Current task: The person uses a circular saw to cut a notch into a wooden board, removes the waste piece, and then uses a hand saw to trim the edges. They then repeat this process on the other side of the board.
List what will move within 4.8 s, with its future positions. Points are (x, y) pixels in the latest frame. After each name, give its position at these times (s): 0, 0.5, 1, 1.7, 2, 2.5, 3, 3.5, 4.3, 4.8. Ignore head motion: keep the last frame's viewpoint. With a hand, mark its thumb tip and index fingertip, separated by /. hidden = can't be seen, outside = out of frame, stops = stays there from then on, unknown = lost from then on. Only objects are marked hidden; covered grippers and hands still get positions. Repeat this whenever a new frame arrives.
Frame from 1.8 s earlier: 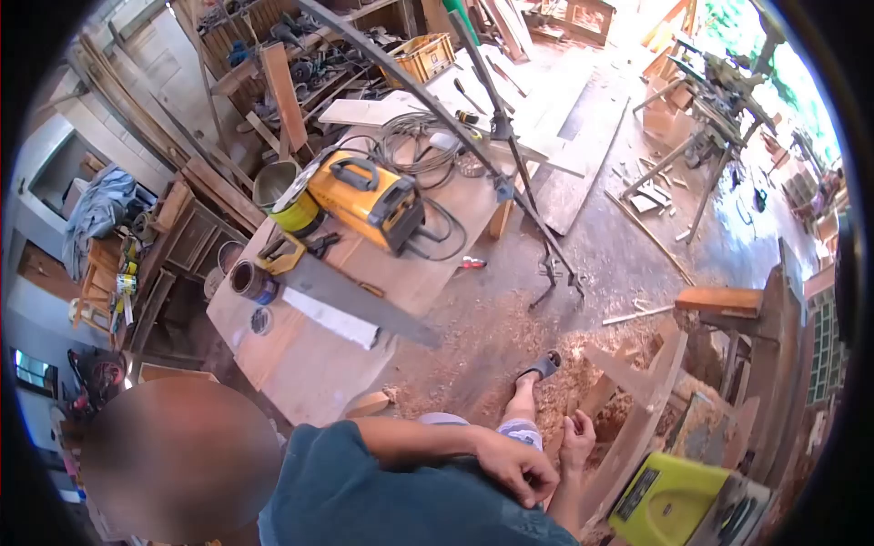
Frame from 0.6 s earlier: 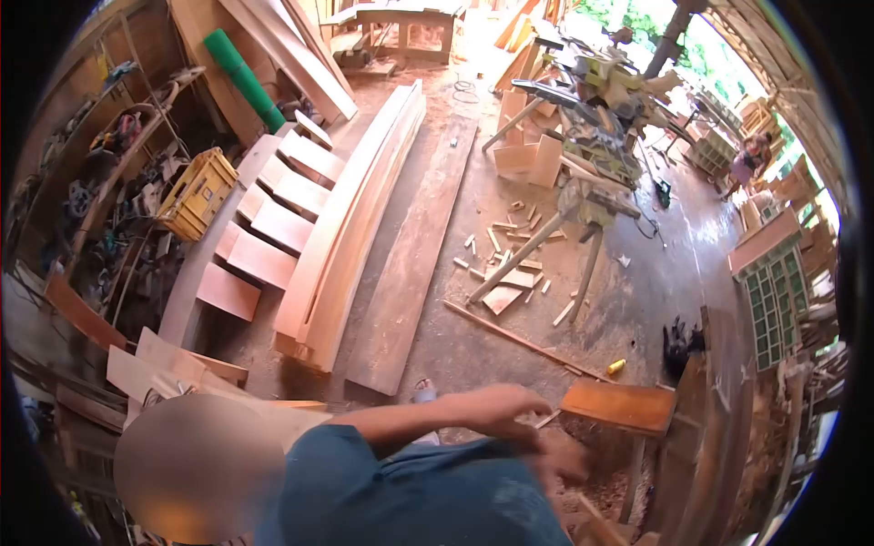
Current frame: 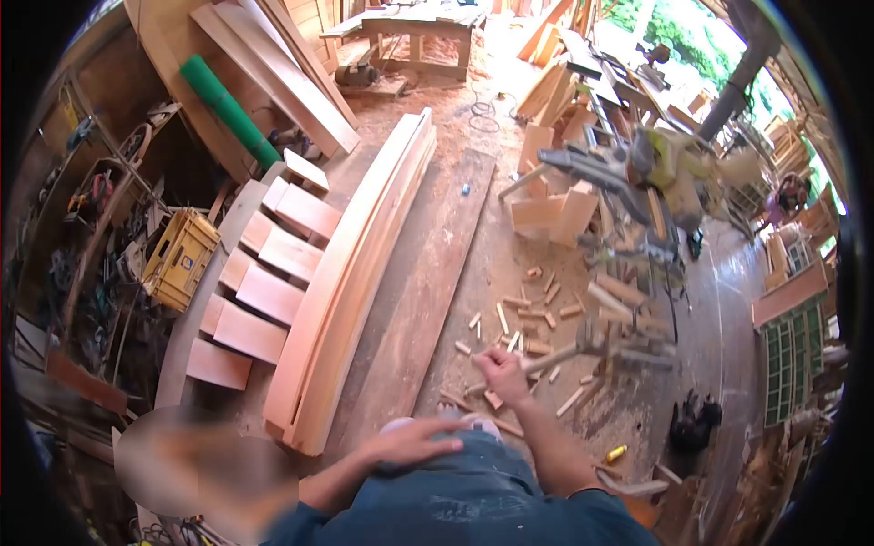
left hand: (457, 450)/(466, 432) (478, 211)/(473, 222) (486, 88)/(486, 96) (491, 62)/(488, 67) (484, 55)/(480, 61) (493, 32)/(490, 39) (502, 27)/(501, 31) (491, 11)/(490, 15) (470, 7)/(462, 5) (469, 7)/(461, 6)
right hand: (478, 356)/(478, 366) (465, 201)/(468, 208) (483, 143)/(487, 148) (515, 86)/(514, 90) (503, 68)/(502, 71) (516, 55)/(517, 56) (518, 35)/(519, 36) (506, 26)/(507, 27) outside outside

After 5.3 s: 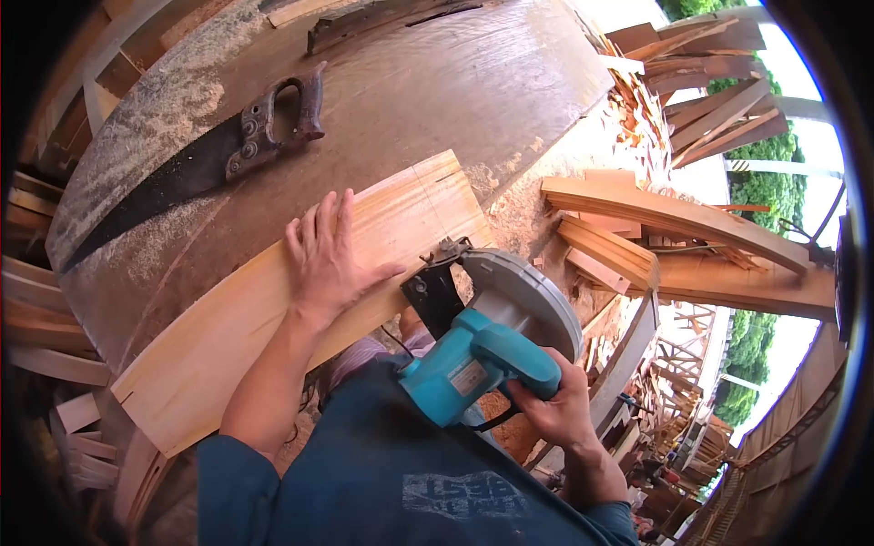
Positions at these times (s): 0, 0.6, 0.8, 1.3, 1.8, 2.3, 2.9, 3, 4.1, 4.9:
teal circular saw: (489, 341) (473, 330) (471, 323) (469, 318) (468, 315) (466, 313) (462, 305) (463, 303) (451, 276) (446, 265)
left hand: (399, 269)/(344, 191) (395, 274)/(344, 188) (390, 265)/(344, 188) (388, 262)/(345, 188) (385, 261)/(343, 190) (385, 259)/(346, 190) (380, 253)/(343, 192) (378, 249)/(341, 192) (341, 209)/(332, 197) (319, 203)/(320, 202)
right hand: (508, 386)/(516, 358) (489, 378)/(500, 359) (488, 372)/(499, 357) (486, 366)/(498, 352) (484, 367)/(496, 355) (483, 364)/(493, 352) (481, 358)/(491, 342) (482, 357)/(492, 342) (468, 331)/(479, 311) (464, 321)/(477, 305)

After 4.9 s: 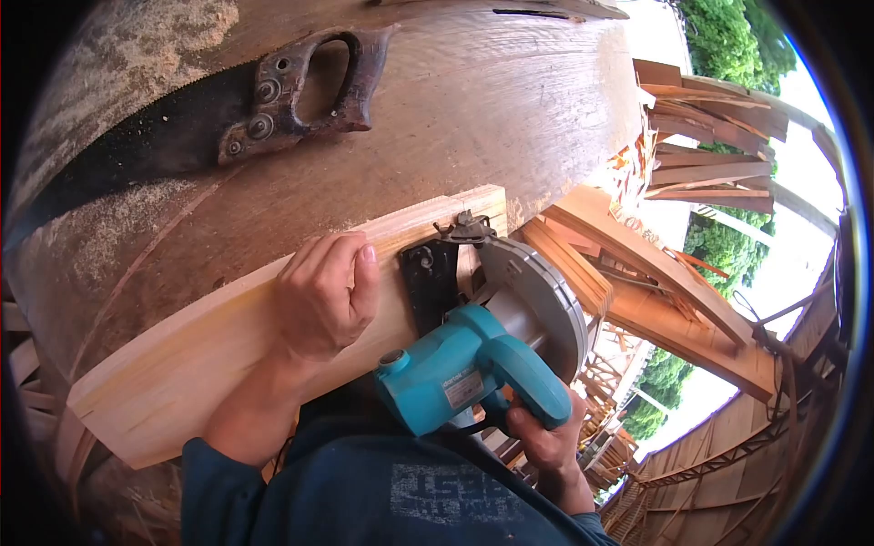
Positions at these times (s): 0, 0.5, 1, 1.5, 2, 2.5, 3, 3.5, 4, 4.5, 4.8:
teal circular saw: (485, 337) (484, 325) (486, 307) (485, 292) (487, 281) (488, 264) (476, 221) (614, 159) (590, 117) stops
long light wooden board: (280, 328) (277, 320) (275, 321) (270, 316) (267, 314) (261, 310) (275, 337) (337, 347) (386, 352) (442, 369) (455, 353)
thin flat wood offcut: hidden hidden hidden hidden hidden hidden hidden hidden (502, 280) (539, 317) (533, 323)
left hand: (365, 248)/(362, 242) (362, 250)/(356, 259) (346, 253)/(346, 259) (323, 257)/(336, 274) (317, 259)/(329, 283) (314, 259)/(327, 286) (310, 268)/(343, 264) (394, 237)/(368, 201) (505, 286)/(511, 229) (544, 324)/(542, 301) (509, 320)/(503, 298)
right hand: (505, 412)/(515, 394) (507, 402)/(516, 385) (511, 387)/(520, 370) (511, 376)/(522, 360) (514, 367)/(525, 351) (518, 355)/(527, 329) (521, 299)/(531, 262) (646, 200)/(650, 179) (613, 162)/(620, 142) (540, 321)/(535, 301) (555, 323)/(543, 311)

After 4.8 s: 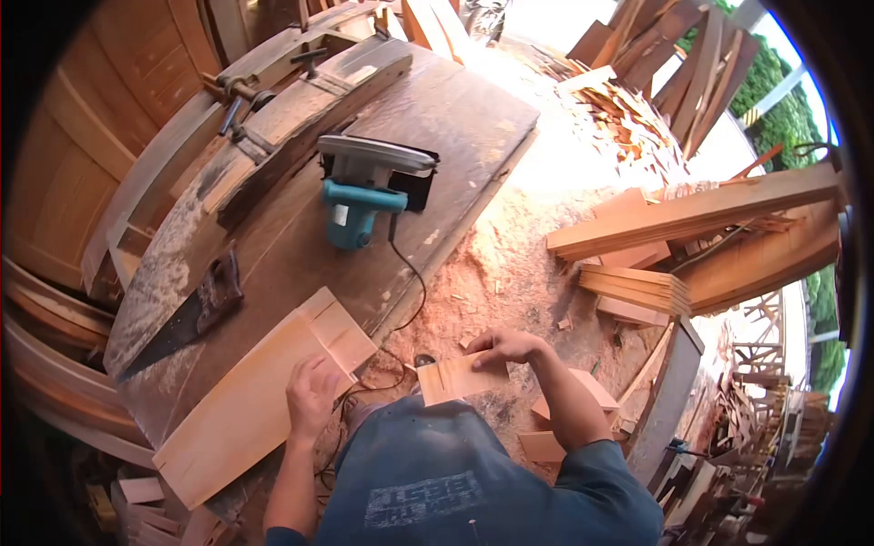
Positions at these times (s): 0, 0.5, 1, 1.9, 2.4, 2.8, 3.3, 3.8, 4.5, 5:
long light wooden board: (266, 393) (269, 395) (216, 422) (177, 434) (177, 441) (187, 436) (192, 431) stops
hand saw with wooden handle: (187, 318) (187, 318) (187, 318) (166, 319) (224, 362) (302, 434) (336, 471) (352, 476) (350, 467) (373, 478)
thin flat wood offcut: (457, 378) hidden hidden hidden hidden hidden (556, 482) stops
left hand: (335, 374)/(322, 358) (190, 461)/(175, 464) (139, 487)/(151, 481) (135, 466)/(126, 455) (208, 394)/(187, 381) (206, 339)/(212, 346) (211, 338)/(211, 343) (212, 335)/(210, 338) (212, 337)/(210, 339) (206, 340)/(206, 336)
right hand: (475, 368)/(465, 362) (406, 282)/(406, 276) (285, 286)/(288, 301) (216, 289)/(212, 276) (311, 471)/(301, 438) (403, 516)/(397, 500) (427, 542)/(422, 514) (445, 545)/(442, 518) (424, 533)/(422, 506) (451, 545)/(452, 520)

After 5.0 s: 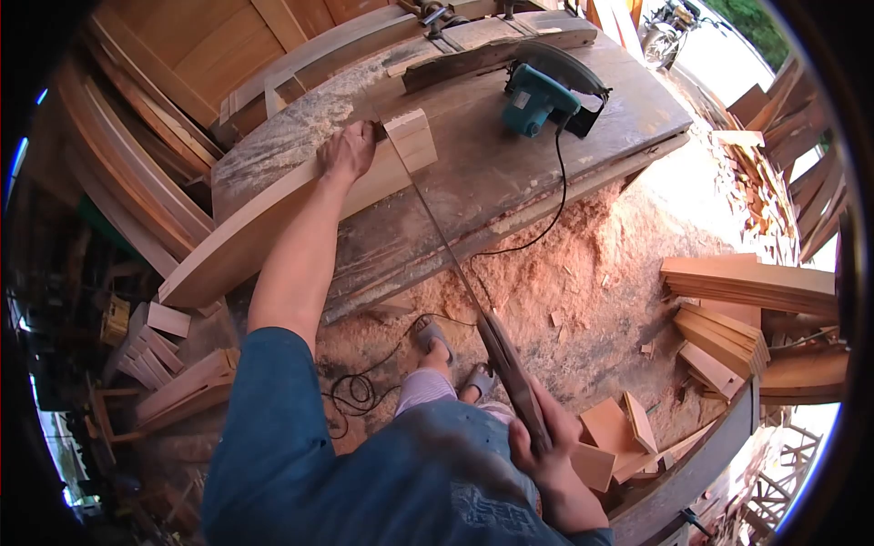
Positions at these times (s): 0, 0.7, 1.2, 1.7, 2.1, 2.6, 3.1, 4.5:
long light wooden board: (294, 207) (296, 206) (296, 202) (297, 195) (305, 192) (309, 196) (308, 190) (321, 187)
hand saw with wooden handle: (468, 289) (497, 384) (481, 335) (434, 236) (407, 170) (413, 197) (394, 163) (429, 264)
left hand: (370, 121)/(364, 129) (398, 164)/(371, 131) (395, 158)/(372, 124) (391, 157)/(372, 125) (388, 152)/(376, 124) (393, 159)/(381, 134) (384, 156)/(374, 135) (389, 158)/(382, 134)
right hand: (506, 417)/(531, 373) (527, 488)/(551, 451) (514, 461)/(542, 421) (469, 356)/(497, 309) (435, 254)/(459, 216) (439, 278)/(463, 239) (415, 244)/(438, 206) (477, 398)/(504, 344)

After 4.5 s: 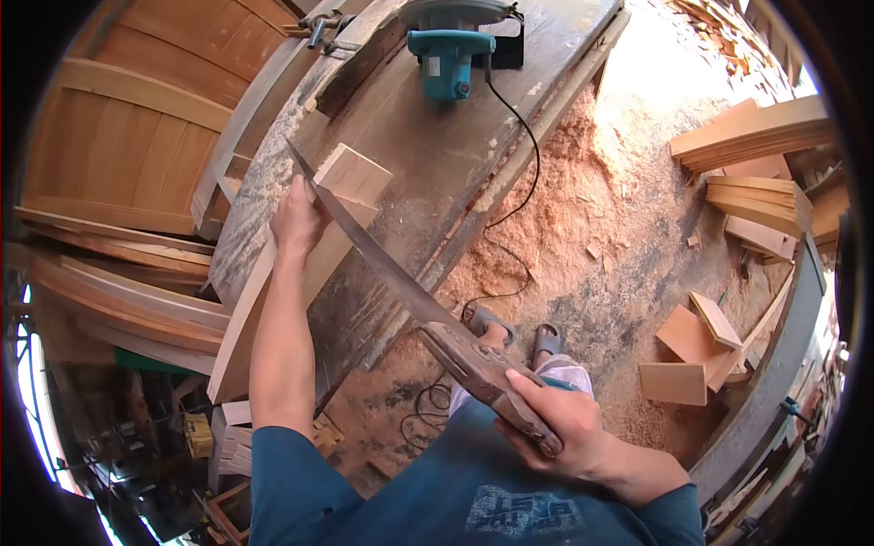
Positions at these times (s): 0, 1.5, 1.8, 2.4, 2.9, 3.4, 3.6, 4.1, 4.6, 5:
long light wooden board: (284, 266) (283, 274) (277, 274) (274, 273) (265, 282) (257, 291) (253, 303) (245, 333) (283, 350) (289, 364)
hand saw with wooden handle: (410, 298) (452, 230) (457, 213) (410, 232) (417, 224) (376, 191) (359, 172) (270, 233) (283, 240) (283, 240)
left hand: (331, 204)/(312, 185) (327, 170)/(310, 194) (291, 169)/(294, 186) (291, 169)/(294, 182) (290, 179)/(295, 190) (293, 182)/(299, 195) (281, 234)/(288, 250) (207, 323)/(196, 334) (218, 363)/(226, 362) (234, 383)/(242, 382)
right hand: (498, 429)/(501, 372) (533, 399)/(565, 328) (557, 305)/(546, 284) (488, 273)/(482, 271) (493, 270)/(483, 258) (427, 222)/(426, 220) (410, 164)/(399, 181) (285, 250)/(273, 238) (349, 172)/(340, 158) (532, 49)/(535, 24)

